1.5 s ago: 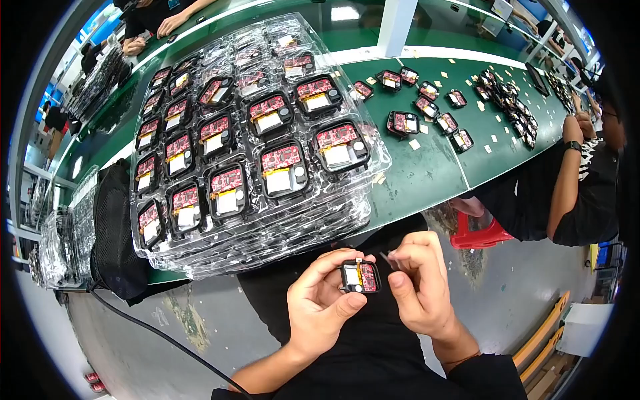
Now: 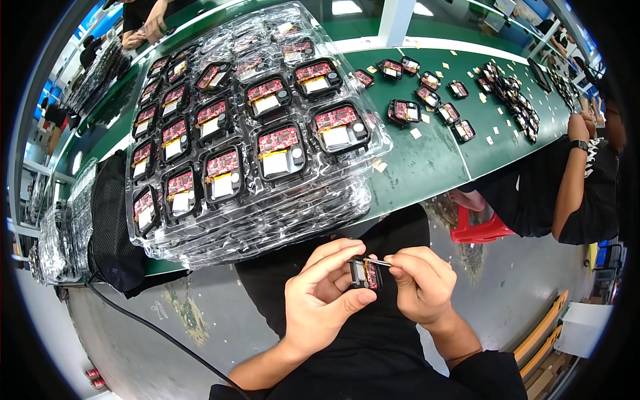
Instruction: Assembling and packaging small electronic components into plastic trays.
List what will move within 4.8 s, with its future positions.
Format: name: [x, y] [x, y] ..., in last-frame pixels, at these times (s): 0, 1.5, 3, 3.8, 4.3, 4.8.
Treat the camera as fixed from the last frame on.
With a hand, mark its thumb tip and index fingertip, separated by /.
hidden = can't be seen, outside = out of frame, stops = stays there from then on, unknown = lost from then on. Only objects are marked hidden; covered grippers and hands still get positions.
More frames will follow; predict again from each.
black module with red circuit board: [365, 273] [204, 44] [216, 48] stops
black module with red circuit board: hidden [375, 127] [386, 262] [338, 282] [344, 282] [348, 277]
metal tweezers: [382, 263] hidden [428, 286] [355, 267] [360, 268] [361, 266]
left hand: [375, 297]/[362, 245] [232, 54]/[202, 22] [357, 290]/[350, 262] [349, 306]/[324, 253] [352, 303]/[334, 253] [354, 298]/[336, 248]
right hand: [387, 264]/[391, 259] [373, 159]/[382, 138] [370, 289]/[400, 250] [370, 272]/[368, 260] [368, 275]/[370, 262] [372, 271]/[373, 259]

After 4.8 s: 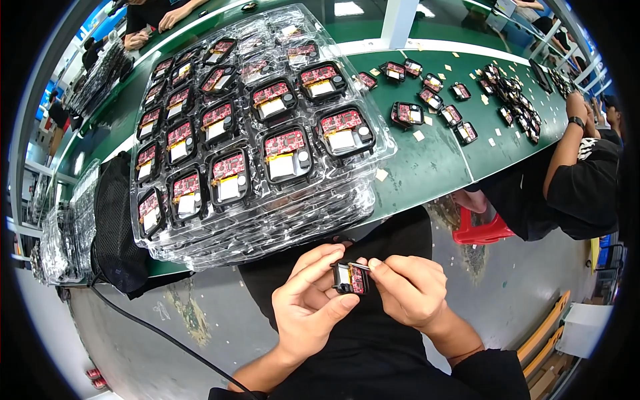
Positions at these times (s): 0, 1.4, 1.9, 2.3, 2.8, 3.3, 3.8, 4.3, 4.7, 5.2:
black module with red circuit board: [351, 278] [230, 59] [218, 44] [217, 43] stops
black module with red circuit board: [409, 113] [410, 128] [407, 131] [407, 131] [406, 132] [406, 131] [417, 201] [364, 297] [336, 276] [349, 281]
metal tweezers: [364, 267] [407, 140] [405, 145] [407, 144] [406, 145] [406, 143] [446, 241] [401, 319] [373, 271] [367, 271]
left hand: [357, 299]/[339, 250] [211, 45]/[213, 30] [220, 39]/[216, 35] [223, 53]/[227, 46] [222, 51]/[217, 45] [222, 90]/[215, 72] [333, 301]/[341, 273] [333, 290]/[373, 276] [336, 292]/[334, 245] [356, 303]/[345, 252]
right hand: [375, 272]/[375, 260] [409, 146]/[418, 135] [407, 148]/[418, 137] [408, 149]/[418, 137] [407, 148]/[418, 138] [407, 146]/[418, 136] [405, 227]/[434, 195] [376, 304]/[380, 282] [380, 278]/[382, 264] [387, 278]/[378, 267]

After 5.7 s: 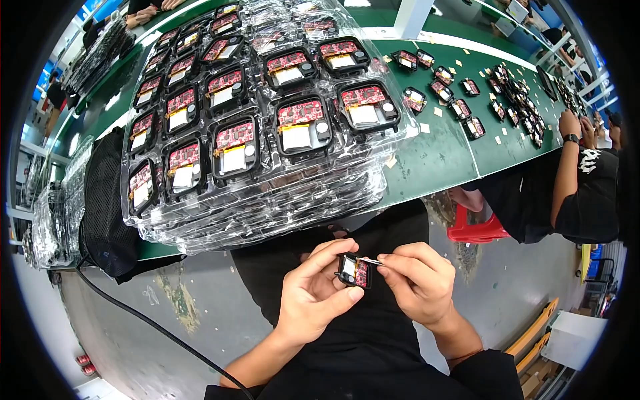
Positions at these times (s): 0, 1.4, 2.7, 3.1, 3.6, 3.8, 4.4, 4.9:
black module with red circuit board: [354, 271] [355, 269] [271, 3] [268, 0] outside stops
black module with red circuit board: [413, 99] [413, 99] [406, 110] [407, 118] [404, 242] [367, 274] [348, 273] [350, 273]
metal tweezers: [373, 261] [369, 259] hidden [415, 129] [444, 271] [408, 298] [363, 262] [364, 263]
left hand: [361, 293]/[352, 241] [365, 289]/[352, 239] [275, 6]/[263, 4] outside [368, 313]/[354, 247] [381, 303]/[360, 241] [355, 297]/[340, 247] [358, 295]/[343, 247]
right hand: [379, 270]/[382, 259] [377, 265]/[379, 258] [401, 130]/[412, 116] [407, 131]/[419, 122] [395, 266]/[425, 230] [365, 299]/[389, 267] [367, 270]/[376, 257] [368, 270]/[375, 259]

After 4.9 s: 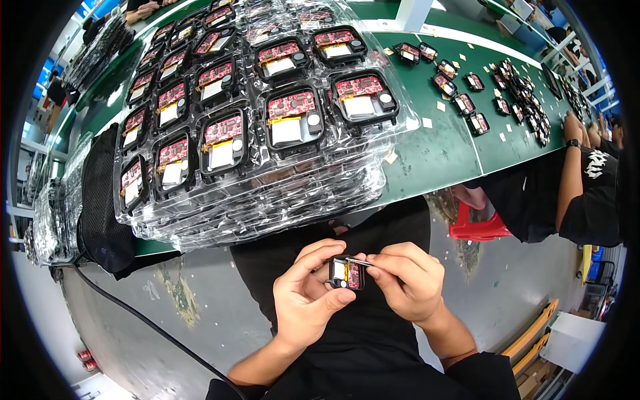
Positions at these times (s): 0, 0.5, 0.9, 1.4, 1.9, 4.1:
black module with red circuit board: [347, 273] [346, 272] [346, 270] [299, 178] [263, 30] [269, 20]
black module with red circuit board: [478, 124] [478, 124] [478, 124] [477, 126] [468, 127] [361, 250]
metal tweezers: [362, 262] [363, 262] [361, 259] hidden hidden [377, 240]
left hand: [355, 295]/[340, 245] [354, 291]/[340, 243] [354, 293]/[340, 243] [344, 241]/[249, 167] [301, 31]/[265, 25] [365, 270]/[354, 222]
right hand: [366, 269]/[374, 258] [369, 268]/[374, 258] [368, 268]/[370, 256] [473, 130]/[487, 124] [461, 127]/[476, 126] [394, 251]/[396, 240]

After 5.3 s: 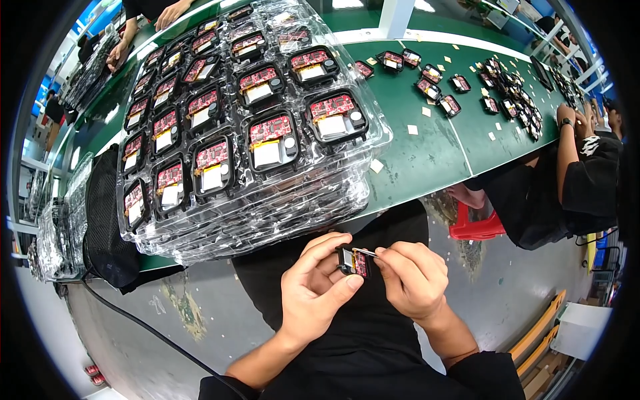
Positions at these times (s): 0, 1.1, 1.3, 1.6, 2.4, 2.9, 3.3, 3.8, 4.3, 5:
black module with red circuit board: [353, 262] [245, 74] [230, 4] [239, 28] stops
black module with red circuit board: [449, 105] [447, 115] [445, 117] [446, 116] [387, 245] [330, 264] [336, 272] [341, 275] [342, 276] [339, 271]
metal tweezers: [368, 252] hidden hidden hidden hidden [372, 251] [355, 261] stops
left hand: [358, 280]/[348, 237] [271, 129]/[239, 9] [248, 22]/[233, 1] [265, 29]/[249, 24] [378, 278]/[367, 246] [340, 286]/[319, 238] [348, 294]/[324, 245] [355, 297]/[333, 249] [358, 298]/[334, 251] [352, 290]/[334, 247]
right hand: [380, 257]/[383, 250] [442, 122]/[458, 115] [439, 123]/[456, 118] [439, 123]/[455, 118] [376, 277]/[404, 260] [360, 282]/[360, 235] [366, 267]/[368, 255] stops

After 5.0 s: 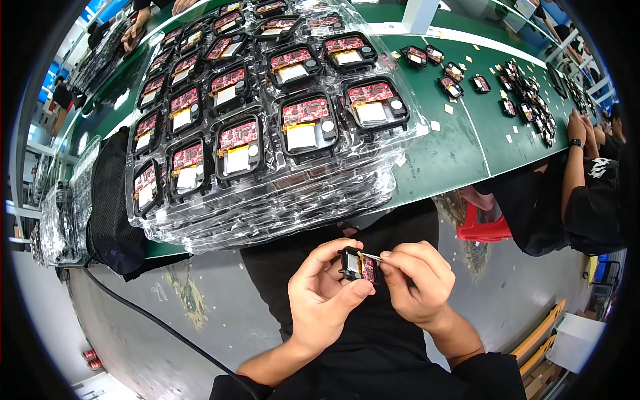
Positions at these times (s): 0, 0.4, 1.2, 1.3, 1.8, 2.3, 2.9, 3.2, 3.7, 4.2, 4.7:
black module with red circuit board: [359, 266] [359, 263] [358, 263] [358, 263] [358, 262] [358, 264] [359, 264] [359, 264] [363, 264] [365, 266] [355, 283]
metal tweezers: [374, 256] [377, 255] [375, 256] [375, 255] [375, 255] [376, 257] [374, 257] [374, 257] [377, 256] [377, 258] [400, 237]
left hand: [370, 286]/[353, 241] [369, 281]/[355, 238] [370, 282]/[358, 239] [370, 282]/[358, 239] [368, 281]/[357, 241] [367, 282]/[357, 243] [368, 281]/[356, 242] [368, 281]/[356, 242] [371, 282]/[361, 241] [372, 284]/[360, 242] [366, 307]/[351, 259]
right hand: [381, 262]/[386, 254] [386, 257]/[391, 251] [391, 260]/[390, 254] [390, 260]/[391, 254] [392, 261]/[391, 255] [392, 264]/[392, 258] [390, 266]/[387, 256] [386, 265]/[387, 257] [385, 263]/[388, 255] [390, 264]/[389, 259] [407, 241]/[412, 231]

